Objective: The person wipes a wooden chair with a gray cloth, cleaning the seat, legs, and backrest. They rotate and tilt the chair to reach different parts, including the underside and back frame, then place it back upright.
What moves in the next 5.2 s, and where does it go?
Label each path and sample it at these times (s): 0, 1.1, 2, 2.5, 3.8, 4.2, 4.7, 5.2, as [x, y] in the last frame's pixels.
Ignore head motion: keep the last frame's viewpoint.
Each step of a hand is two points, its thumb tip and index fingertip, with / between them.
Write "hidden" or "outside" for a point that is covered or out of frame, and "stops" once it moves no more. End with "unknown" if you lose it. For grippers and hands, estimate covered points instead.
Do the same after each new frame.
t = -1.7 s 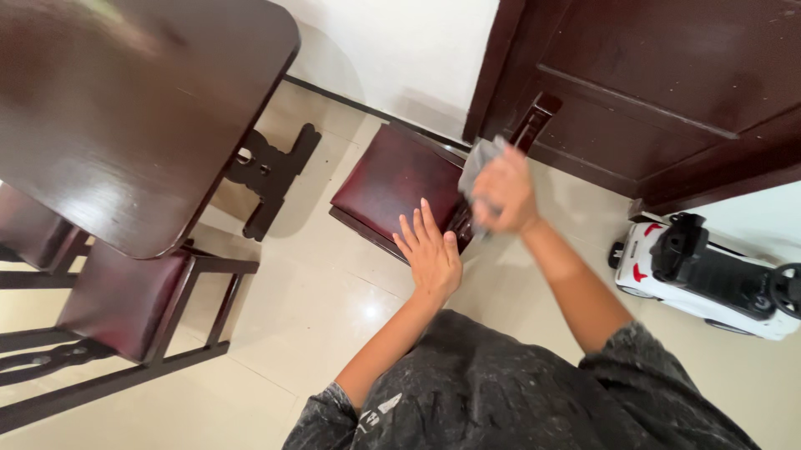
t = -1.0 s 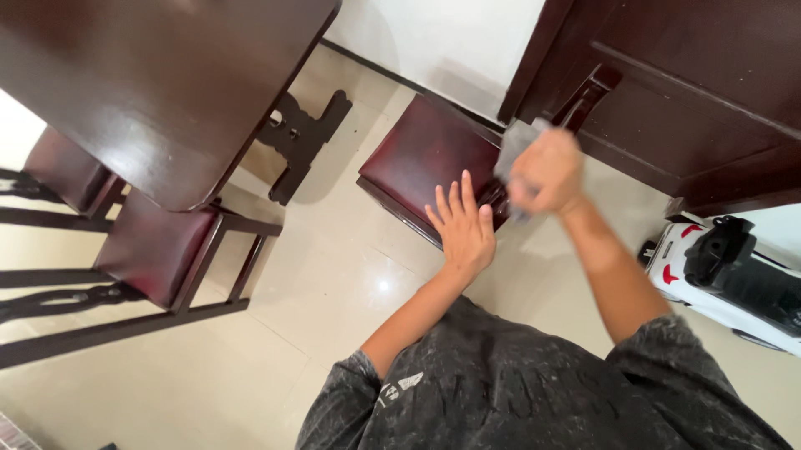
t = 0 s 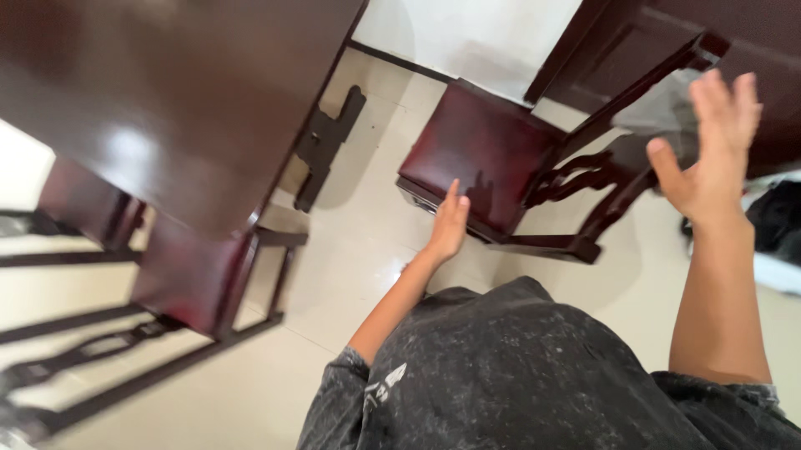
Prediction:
burgundy seat cushion: [478, 156] [461, 175] [476, 170] [445, 108] [303, 113] [193, 120] [206, 118] [199, 125]
left hand: [463, 198]/[453, 181] [412, 158]/[402, 138] [384, 138]/[395, 150] [349, 75]/[366, 47] [241, 176]/[268, 169] [165, 181]/[175, 171] [199, 177]/[213, 184] [202, 178]/[204, 188]
right hand: [648, 145]/[688, 91] [492, 207]/[503, 221] [524, 236]/[516, 226] [559, 109]/[556, 94] outside [298, 49]/[304, 50] [308, 73]/[312, 56] [314, 86]/[318, 68]

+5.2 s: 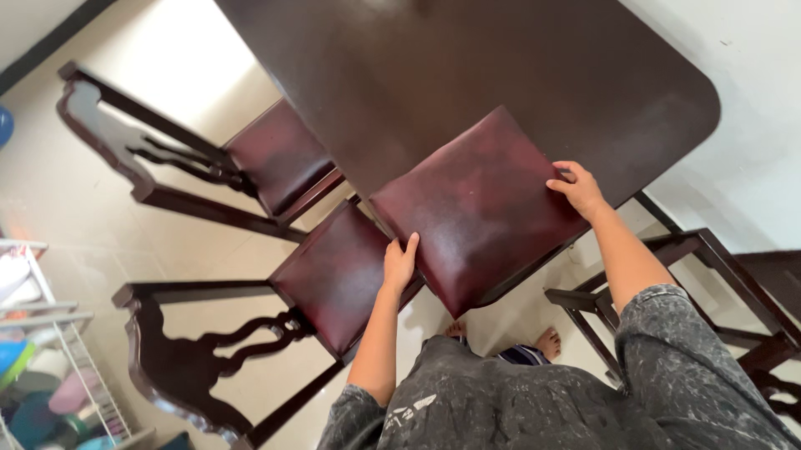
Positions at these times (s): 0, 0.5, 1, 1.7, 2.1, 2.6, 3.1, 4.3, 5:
dark wooden chair: [726, 306] [726, 306] [726, 306] [726, 306] [726, 306] outside outside outside outside
left hand: [415, 234]/[402, 238] [478, 226]/[471, 223] [606, 248]/[610, 239] [662, 259]/[667, 251] [771, 335]/outside outside outside outside outside
right hand: [548, 182]/[552, 165] [578, 226]/[581, 210] [772, 305]/[783, 295] outside [782, 408]/outside outside outside outside outside

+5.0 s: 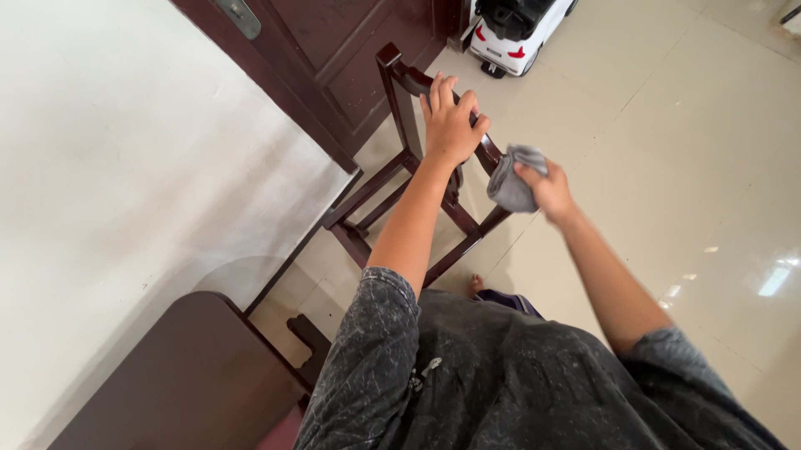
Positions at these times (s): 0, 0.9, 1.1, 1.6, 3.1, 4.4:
gray cloth: [513, 180] [498, 149] [508, 137] [529, 147] [510, 192] [438, 159]
dark wooden chair: [419, 162] [418, 151] [412, 151] [415, 156] [422, 159] [431, 211]
left hand: [483, 117]/[472, 111] [483, 114]/[485, 91] [482, 112]/[483, 88] [483, 116]/[485, 90] [484, 135]/[485, 92] [381, 229]/[368, 219]
right hand: [518, 163]/[518, 156] [494, 144]/[484, 141] [502, 133]/[504, 121] [531, 145]/[534, 123] [512, 173]/[498, 175] [453, 166]/[429, 143]

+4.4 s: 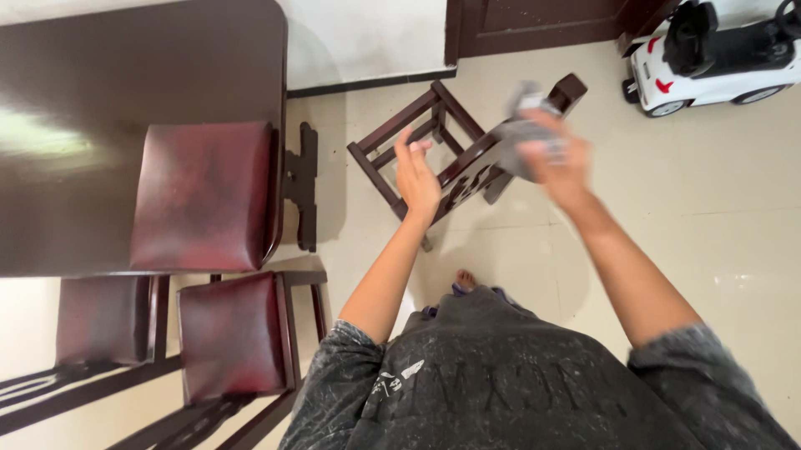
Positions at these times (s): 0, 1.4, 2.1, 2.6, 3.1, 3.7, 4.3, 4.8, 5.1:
gray cloth: [526, 135] [511, 134] [437, 193] [527, 128] [494, 152] [558, 116] [612, 107] [572, 96] [571, 99]
dark wooden chair: [461, 172] [478, 176] [492, 162] [481, 177] [462, 175] [506, 154] [515, 144] stops
left hand: [416, 144]/[412, 128] [391, 155]/[406, 140] [383, 161]/[388, 138] [430, 153]/[428, 164] [426, 156]/[422, 172] [510, 120]/[495, 89] [512, 118]/[493, 112] [514, 121]/[497, 119] [513, 121]/[501, 125]
right hand: [526, 152]/[527, 120] [504, 132]/[506, 121] [427, 179]/[429, 168] [523, 113]/[533, 99] [492, 157]/[490, 132] [559, 116]/[570, 96] [626, 98]/[628, 85] [572, 82]/[591, 64] [573, 86]/[587, 72]

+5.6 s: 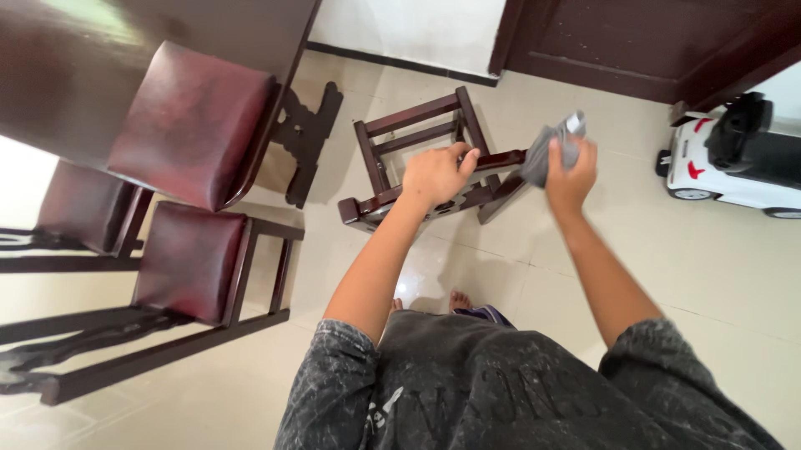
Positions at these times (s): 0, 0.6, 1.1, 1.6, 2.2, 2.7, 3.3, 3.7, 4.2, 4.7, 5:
gray cloth: [548, 150] [541, 154] [541, 171] [504, 184] [502, 187] [494, 200] [500, 197] [503, 200] [534, 193] [471, 193] [474, 212]
dark wooden chair: [469, 177] [467, 181] [465, 181] [427, 171] [422, 168] [426, 171] [449, 177] [453, 172] [451, 174] [435, 186] [448, 196]
left hand: [475, 152]/[467, 154] [472, 156]/[467, 155] [477, 156]/[471, 150] [489, 168]/[482, 158] [491, 161]/[479, 156] [492, 162]/[481, 154] [487, 156]/[476, 154] [486, 155]/[474, 155] [487, 157]/[477, 156] [409, 149]/[427, 147] [385, 182]/[412, 184]
right hand: [551, 140]/[566, 135] [544, 142]/[558, 138] [548, 172]/[562, 163] [522, 176]/[512, 159] [524, 178]/[512, 166] [515, 191]/[511, 180] [522, 192]/[511, 178] [534, 197]/[517, 182] [560, 186]/[549, 171] [436, 213]/[483, 195] [442, 222]/[479, 211]

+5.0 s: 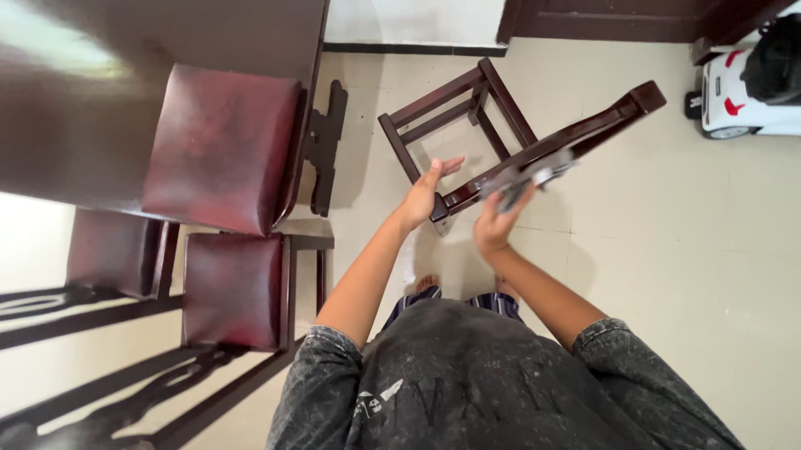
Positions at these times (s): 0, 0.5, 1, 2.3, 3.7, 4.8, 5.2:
gray cloth: [528, 179] [558, 162] [568, 133] [640, 83] [480, 209] [459, 212] [459, 219]
dark wooden chair: [501, 165] [497, 166] [510, 151] [540, 132] [510, 143] [476, 155] [475, 155]
left hand: [438, 160]/[461, 160] [451, 177]/[463, 169] [447, 180]/[453, 153] [539, 128]/[522, 131] [450, 149]/[450, 133] [443, 167]/[455, 135] [441, 166]/[456, 135]
right hand: [497, 193]/[532, 178] [553, 167]/[577, 159] [557, 140]/[585, 126] [632, 88]/[649, 75] [504, 207]/[496, 194] [476, 190]/[467, 183] [467, 205]/[462, 197]

